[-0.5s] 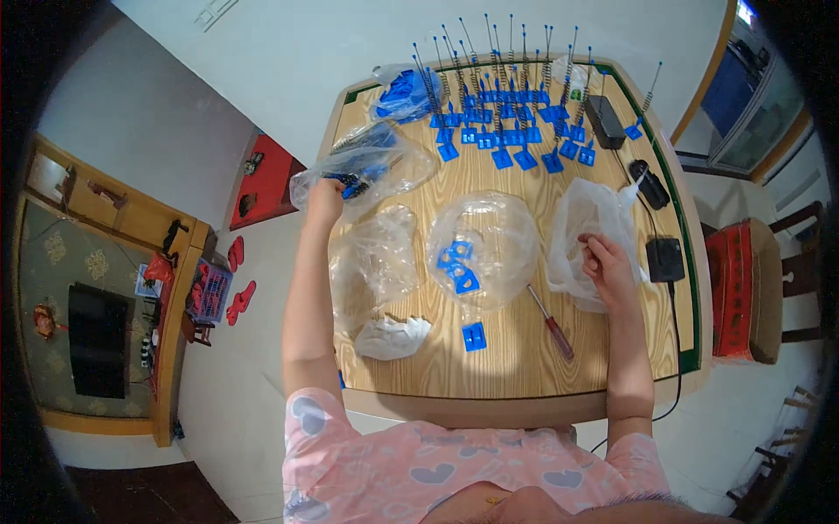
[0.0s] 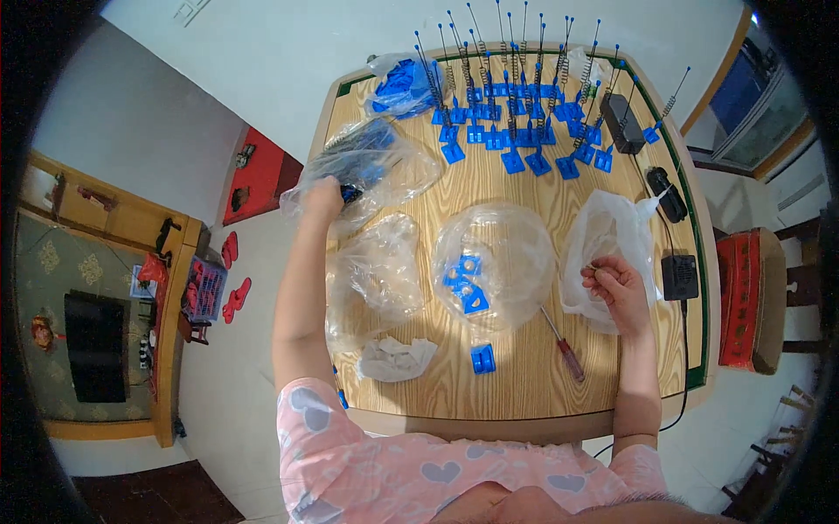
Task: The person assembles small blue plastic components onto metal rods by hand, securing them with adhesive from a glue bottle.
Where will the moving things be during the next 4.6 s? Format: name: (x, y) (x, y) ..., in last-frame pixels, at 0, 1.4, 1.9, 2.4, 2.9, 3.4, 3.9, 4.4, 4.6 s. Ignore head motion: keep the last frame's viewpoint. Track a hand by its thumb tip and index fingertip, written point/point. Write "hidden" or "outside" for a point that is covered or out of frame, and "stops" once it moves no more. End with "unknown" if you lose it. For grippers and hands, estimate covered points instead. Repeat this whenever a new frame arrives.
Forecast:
thin metal rod: (593, 267) (493, 338) (491, 348) (496, 350) (498, 351) (498, 352) stops
small blue plastic piece: hidden (462, 344) (464, 351) (465, 359) (468, 361) (473, 363) stops
left hand: (333, 192)/(333, 189) (468, 348)/(462, 340) (468, 351)/(463, 346) (469, 362)/(465, 355) (472, 362)/(469, 356) stops
right hand: (600, 271)/(595, 261) (511, 339)/(509, 331) (506, 352)/(507, 346) (505, 353)/(507, 346) (505, 353)/(506, 346) stops

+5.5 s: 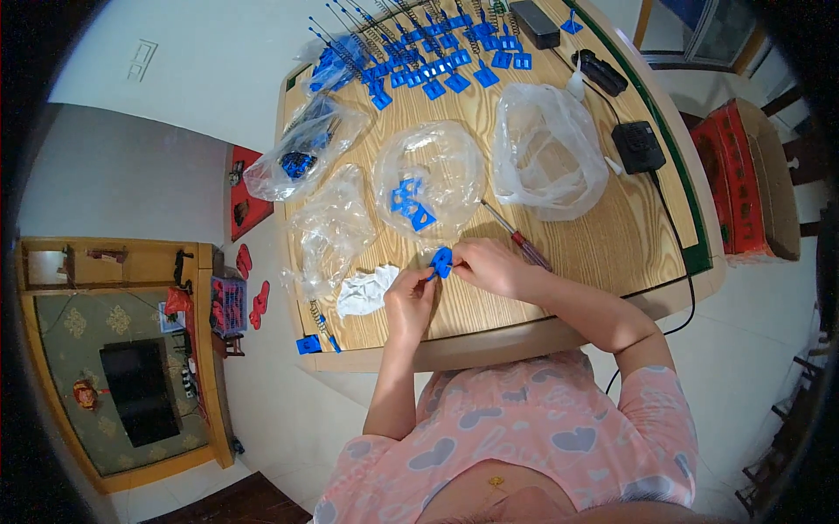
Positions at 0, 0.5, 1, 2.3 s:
left hand: (433, 278)/(429, 272) (433, 272)/(433, 262) stops

